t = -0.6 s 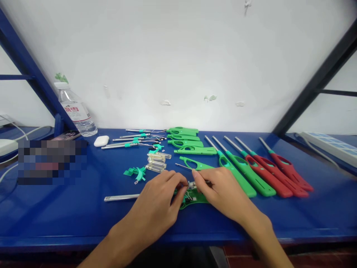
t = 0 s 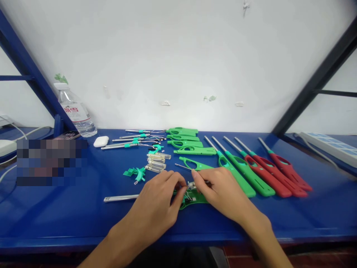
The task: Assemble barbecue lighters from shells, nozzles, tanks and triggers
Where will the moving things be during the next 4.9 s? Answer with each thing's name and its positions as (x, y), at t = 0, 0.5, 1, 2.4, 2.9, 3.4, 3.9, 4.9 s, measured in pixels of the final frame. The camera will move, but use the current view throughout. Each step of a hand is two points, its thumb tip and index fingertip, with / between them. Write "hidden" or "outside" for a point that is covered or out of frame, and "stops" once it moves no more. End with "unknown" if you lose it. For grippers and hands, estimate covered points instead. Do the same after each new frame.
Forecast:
clear fuel tank: (195, 185) (195, 185) (202, 182) (204, 187) (205, 192) (205, 189) (206, 191) (204, 192)
left hand: (182, 185)/(186, 191) (182, 187)/(184, 193) (182, 186)/(184, 193) (150, 197)/(163, 195) (163, 198)/(173, 193) (180, 206)/(191, 201) (179, 206)/(187, 203) (181, 205)/(195, 197)
right hand: (191, 172)/(208, 191) (191, 172)/(207, 190) (186, 181)/(190, 185) (190, 186)/(197, 191) (199, 195)/(199, 191) (203, 180)/(199, 185) (206, 199)/(205, 191) (204, 190)/(204, 193)

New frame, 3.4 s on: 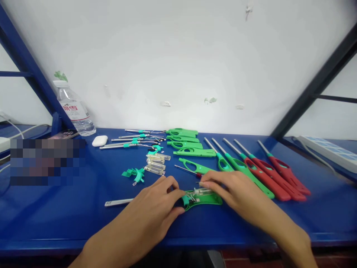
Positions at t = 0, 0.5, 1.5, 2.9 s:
right hand: (203, 182)/(199, 187) (205, 202)/(205, 193) (203, 192)/(203, 196) (213, 171)/(206, 166)

